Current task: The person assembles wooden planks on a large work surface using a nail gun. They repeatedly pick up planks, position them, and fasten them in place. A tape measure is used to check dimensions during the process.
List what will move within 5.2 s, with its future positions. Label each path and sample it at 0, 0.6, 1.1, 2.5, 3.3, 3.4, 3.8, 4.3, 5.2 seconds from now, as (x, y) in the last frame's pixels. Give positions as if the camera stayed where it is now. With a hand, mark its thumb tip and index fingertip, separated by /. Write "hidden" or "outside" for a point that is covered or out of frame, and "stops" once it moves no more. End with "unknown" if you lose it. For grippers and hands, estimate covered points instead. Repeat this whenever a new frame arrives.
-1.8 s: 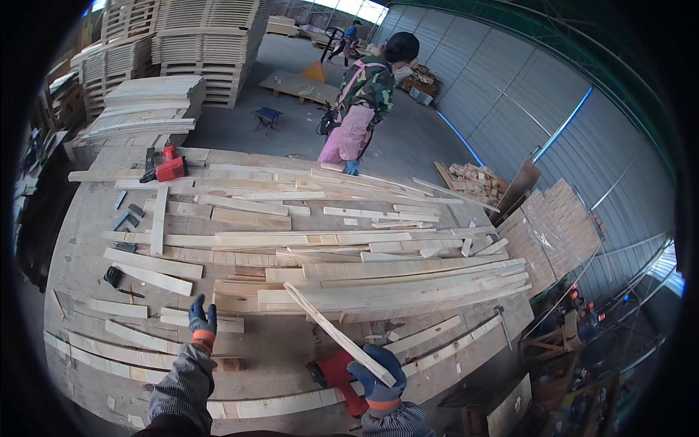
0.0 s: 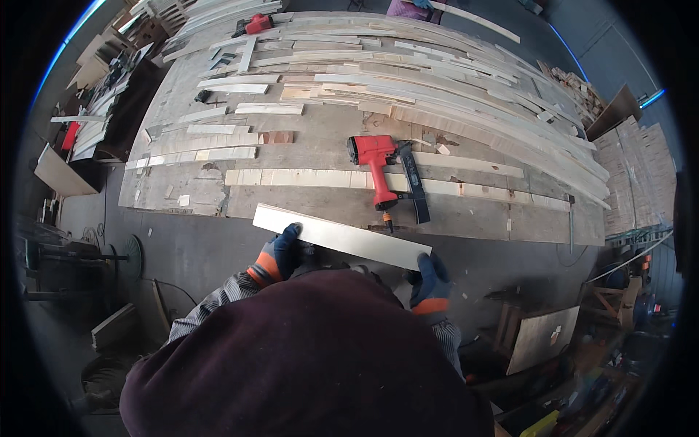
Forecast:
short pale wooden plank: (342, 237) (281, 214) (260, 208) (349, 183) (356, 183) (349, 190) (325, 221) (327, 136) (341, 141)
red nail gun: (379, 164) (382, 162) (388, 177) (474, 223) (479, 215) (477, 224) (487, 218) (486, 216) (496, 226)
wooden plank with cross-grain lines: (297, 178) (297, 178) (297, 178) (297, 178) (297, 178) (297, 178) (297, 178) (297, 178) (356, 187)
left hand: (294, 224)/(306, 235) (239, 219)/(252, 231) (223, 218)/(231, 223) (311, 179)/(319, 189) (316, 182)/(326, 194) (306, 189)/(316, 199) (295, 228)/(301, 235) (310, 154)/(301, 158) (347, 186)/(346, 185)
right hand: (425, 256)/(424, 251) (382, 191)/(398, 185) (380, 194)/(394, 189) (456, 249)/(460, 243) (473, 239)/(474, 237) (475, 239)/(475, 243) (485, 235)/(488, 239) (481, 236)/(486, 245) (492, 246)/(491, 247)

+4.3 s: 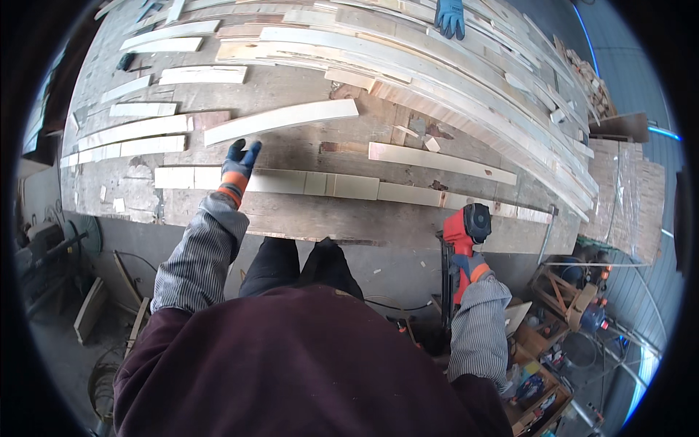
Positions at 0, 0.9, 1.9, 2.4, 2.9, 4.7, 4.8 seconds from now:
short pale wooden plank: (281, 116) (299, 123) stops
red nail gun: (463, 238) (467, 252) (458, 256) (460, 258) (462, 258) (478, 238) (480, 236)
wooden plank with cross-grain lines: (268, 180) (316, 179) (346, 193) (357, 190) (354, 189) (333, 189) (332, 189)
left hand: (256, 144)/(246, 141) (304, 179)/(303, 174) (364, 212)/(373, 179) (382, 210)/(397, 177) (391, 207)/(407, 190) (380, 214)/(389, 185) (371, 210)/(380, 181)
right hand: (452, 257)/(454, 261) (461, 269)/(459, 267) (452, 274)/(457, 262) (455, 274)/(462, 263) (456, 274)/(458, 266) (464, 258)/(464, 251) (466, 258)/(466, 250)

